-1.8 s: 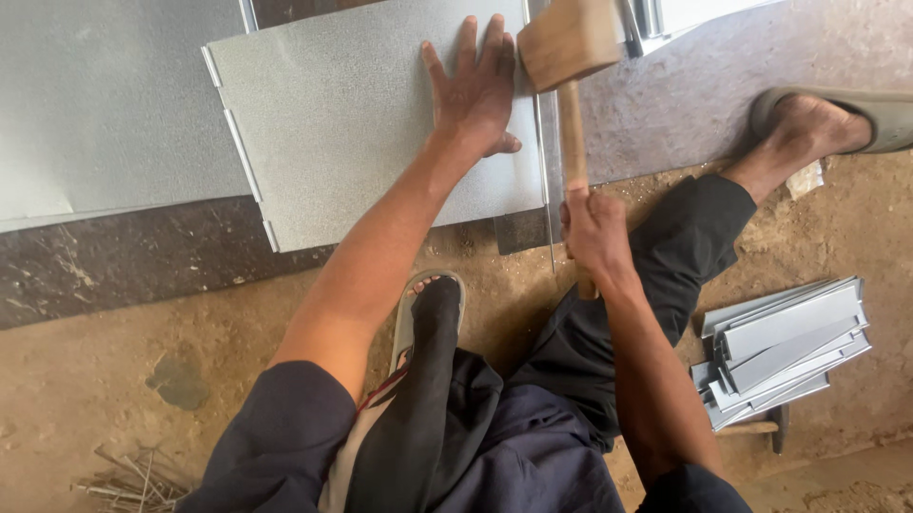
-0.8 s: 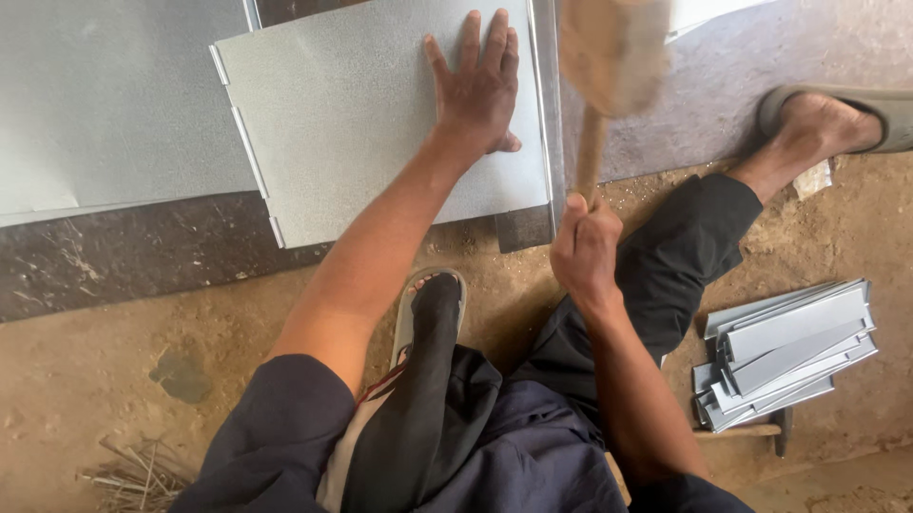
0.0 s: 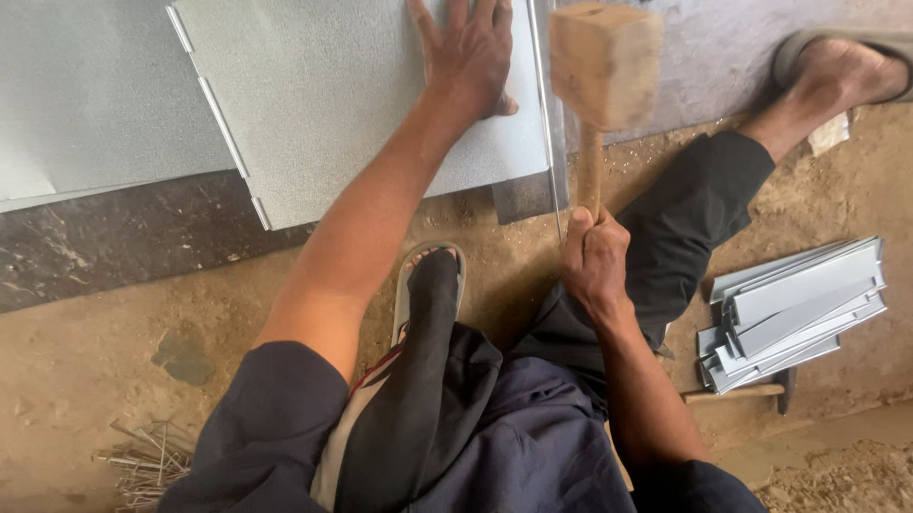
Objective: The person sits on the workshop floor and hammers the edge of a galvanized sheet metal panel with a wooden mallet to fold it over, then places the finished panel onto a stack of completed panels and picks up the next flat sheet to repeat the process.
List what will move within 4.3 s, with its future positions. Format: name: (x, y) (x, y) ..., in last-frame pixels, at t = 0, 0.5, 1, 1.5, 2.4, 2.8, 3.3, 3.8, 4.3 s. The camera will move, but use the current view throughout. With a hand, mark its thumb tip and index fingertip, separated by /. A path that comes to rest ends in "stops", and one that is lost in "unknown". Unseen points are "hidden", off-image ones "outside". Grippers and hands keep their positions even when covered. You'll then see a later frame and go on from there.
wooden mallet: (595, 121) (596, 171) (569, 160) (545, 182) (528, 201) (528, 141) (522, 77) (515, 27) outside
galvanized sheet metal panel: (368, 88) (366, 83) (374, 80) (248, 34) (389, 64) (407, 55) (399, 56) (395, 46) (399, 76)
left hand: (509, 117)/outside (508, 117)/outside (418, 211)/(434, 209) (366, 190)/(365, 168) (495, 166)/(487, 171) (501, 171)/(490, 184) (502, 178)/(498, 179) (490, 183)/(491, 180) (489, 186)/(492, 186)
right hand: (579, 202)/(572, 235) (584, 239)/(578, 260) (566, 237)/(568, 269) (541, 262)/(534, 281) (537, 271)/(531, 283) (529, 239)/(527, 259) (523, 197)/(523, 224) (524, 146)/(522, 175) (532, 93)/(527, 129)

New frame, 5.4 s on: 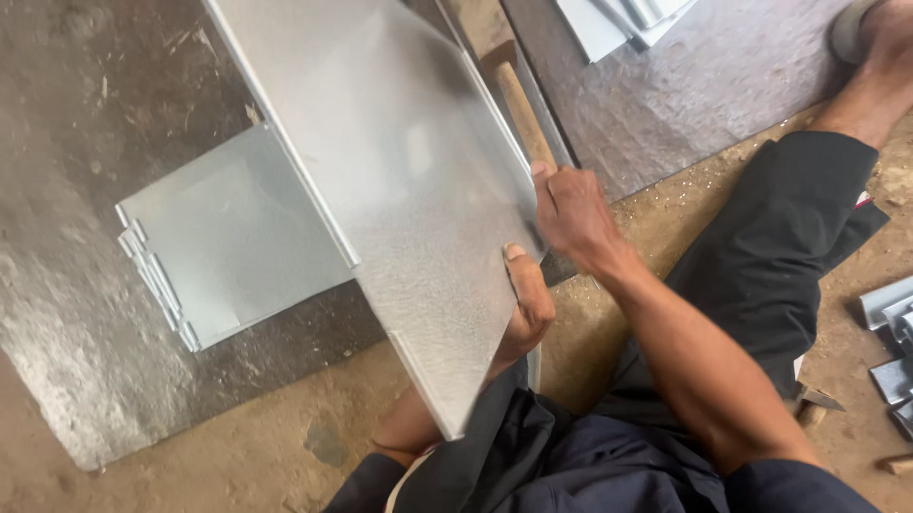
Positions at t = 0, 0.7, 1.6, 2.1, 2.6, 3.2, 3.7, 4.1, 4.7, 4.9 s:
wooden mallet: (501, 64) (601, 177) (566, 39) (606, 120) (655, 200) stops
galvanized sheet metal panel: (399, 178) (419, 194) (413, 183) (412, 187) (415, 184) (431, 159) (470, 126) (455, 115) (278, 168) (249, 206)
thin metal rod: (492, 107) (492, 107) (492, 107) (492, 107) (492, 107) (492, 107) (572, 228) (536, 270) (776, 236) (738, 203)
left hand: (504, 250)/(505, 246) (418, 268)/(434, 271) (549, 184)/(498, 84) (548, 179)/(495, 83) (543, 181)/(504, 121) (585, 189)/(582, 127) (525, 252)/(524, 248) (419, 203)/(437, 196) (253, 213)/(276, 196) (268, 232)/(275, 214)
right hand: (538, 176)/(553, 214) (622, 264)/(632, 296) (592, 139)/(600, 173) (631, 224)/(634, 256) (651, 291)/(656, 308) (685, 242)/(703, 235) (632, 216)/(649, 212) (571, 269)/(593, 286) (879, 290)/(867, 320) (849, 353)/(839, 376)

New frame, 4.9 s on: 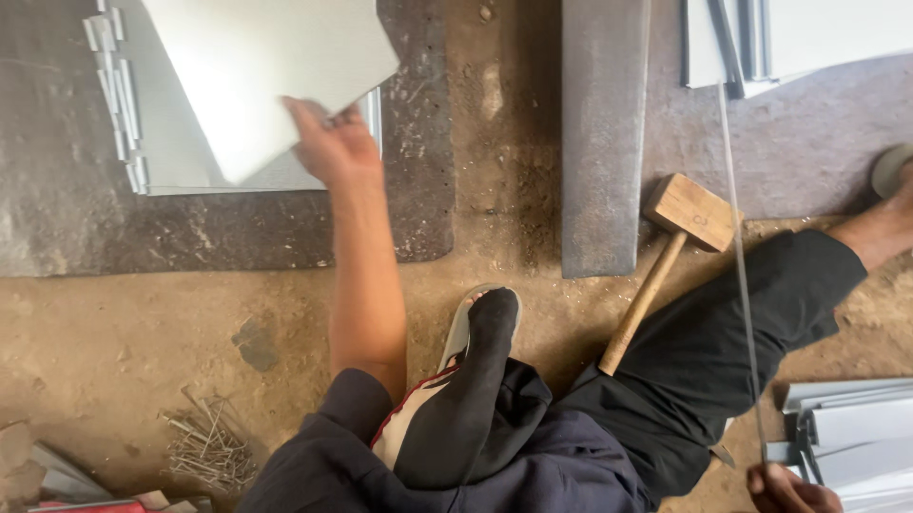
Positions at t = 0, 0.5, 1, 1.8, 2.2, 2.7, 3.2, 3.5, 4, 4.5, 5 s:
galvanized sheet metal panel: (271, 64) (243, 102) (263, 80) stops
galvanized sheet metal panel: (842, 29) (842, 29) (842, 29) (842, 29) (842, 29) outside (651, 117) (662, 147) (490, 99) (472, 135) (464, 133)
thin metal rod: (742, 271) (664, 254) (709, 264) (598, 74) (593, 93) (593, 85) (582, 259) (573, 274) (609, 252) (584, 123) (611, 168)
left hand: (280, 102)/(292, 87) (330, 110)/(374, 89) (598, 249)/(605, 241) (626, 144)/(630, 96) (636, 159)/(633, 118) (645, 163)/(630, 121) (516, 135)/(533, 137) (559, 159)/(551, 156) (328, 128)/(325, 118) (322, 141)/(296, 117) (599, 144)/(621, 103)
right hand: (754, 427)/(737, 443) (747, 411)/(733, 427) (761, 277)/(789, 299) (580, 294)/(577, 309) (756, 80)/(764, 78) outside/(854, 2) (665, 243)/(673, 239) (557, 299)/(557, 302) (603, 293)/(585, 322) (581, 288)/(572, 322) (603, 299)/(592, 316)

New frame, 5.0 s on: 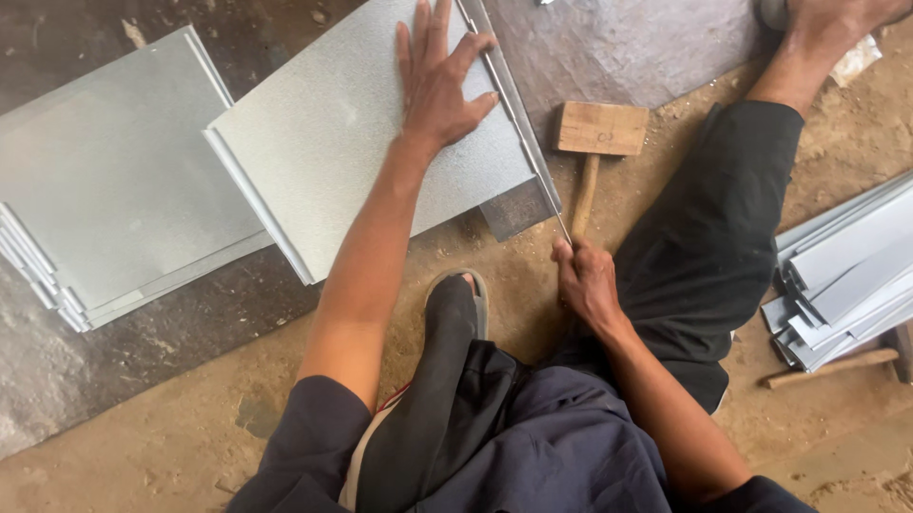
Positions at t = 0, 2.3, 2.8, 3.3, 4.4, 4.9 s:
wooden mallet: (593, 157) (521, 209) (523, 211) (534, 201) outside outside
galvanized sheet metal panel: (371, 135) (406, 154) (405, 155) (362, 139) (374, 140) (374, 137)
thin metal rod: (511, 114) (425, 80) stops
left hand: (495, 94)/(495, 46) (545, 66)/(542, 45) (539, 77)/(540, 51) (499, 101)/(491, 70) (525, 91)/(487, 60) (524, 95)/(491, 61)
right hand: (560, 239)/(559, 259) (624, 255)/(631, 284) (626, 257)/(628, 287) (586, 269)/(589, 301) (511, 96)/(517, 114) (522, 90)/(533, 122)

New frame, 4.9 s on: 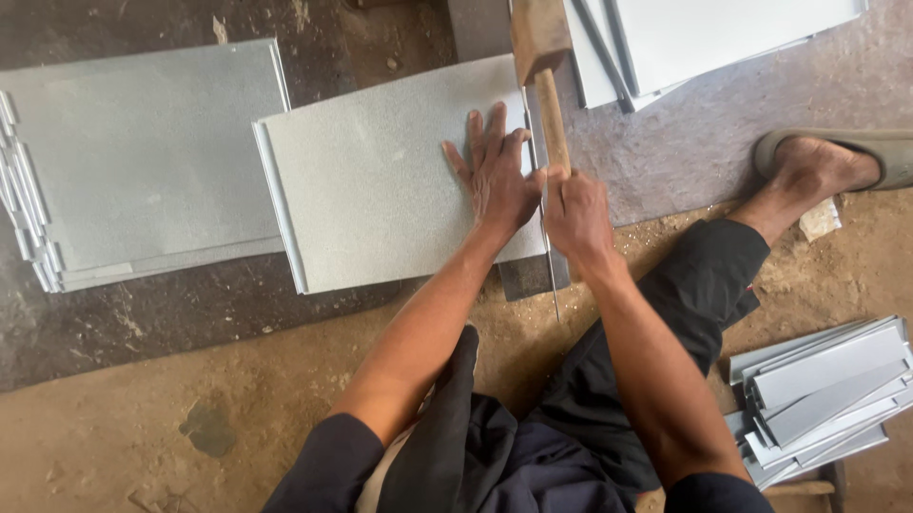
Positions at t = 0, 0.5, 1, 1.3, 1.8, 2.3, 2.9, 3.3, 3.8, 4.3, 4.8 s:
wooden mallet: (544, 74) (549, 76) (574, 115) (567, 146) (575, 213) (577, 191) (569, 134) (603, 195) (592, 195) (603, 139) (565, 164)
left hand: (549, 175)/(527, 139) (541, 175)/(525, 141) (516, 180)/(504, 97) (516, 180)/(505, 91) (520, 181)/(506, 91) (516, 175)/(506, 90) (514, 192)/(506, 94) (515, 191)/(505, 92) (510, 181)/(504, 88) (516, 189)/(507, 89) (501, 168)/(502, 101)
right hand: (553, 171)/(554, 200) (560, 170)/(558, 202) (573, 218)/(573, 249) (566, 239)/(572, 271) (574, 290)/(575, 305) (575, 271)/(577, 301) (589, 223)/(574, 262) (588, 273)/(577, 309) (578, 265)/(576, 292) (581, 224)/(581, 262) (576, 252)/(589, 282)

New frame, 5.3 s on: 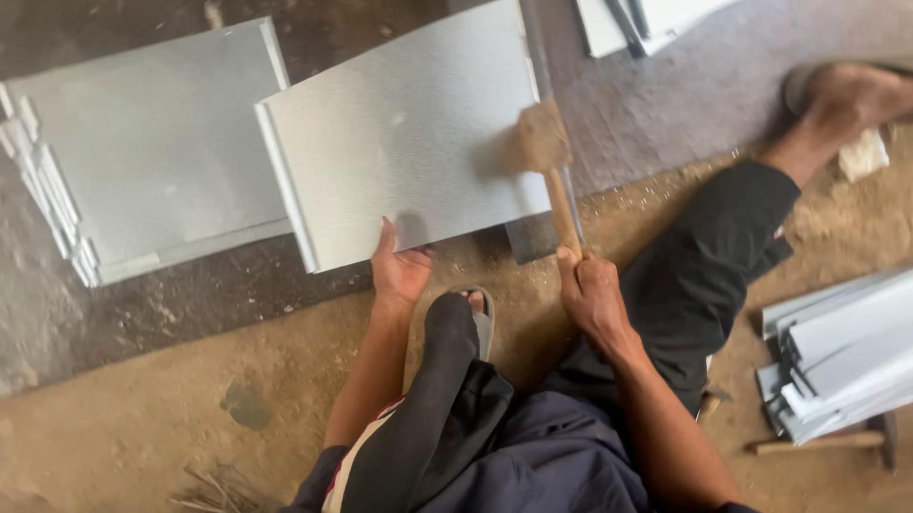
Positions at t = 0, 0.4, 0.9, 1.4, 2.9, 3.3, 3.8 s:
wooden mallet: (552, 170) (569, 220) (553, 227) (547, 241) (554, 187) (532, 131) (527, 102)
galvanized sheet metal panel: (407, 143) (308, 130) (405, 128) (402, 137) (412, 129) (418, 118) (436, 130)
left hand: (392, 225)/(406, 221) (425, 236)/(418, 219) (498, 212)/(492, 203) (497, 215)/(495, 201) (489, 211)/(487, 218) (495, 216)/(491, 216) (500, 217)/(500, 212)
right hand: (566, 255)/(575, 284) (573, 297)/(571, 323) (564, 310)/(563, 329) (554, 314)/(556, 335) (548, 265)/(544, 274) (540, 237)/(538, 258) (539, 203)/(538, 227)

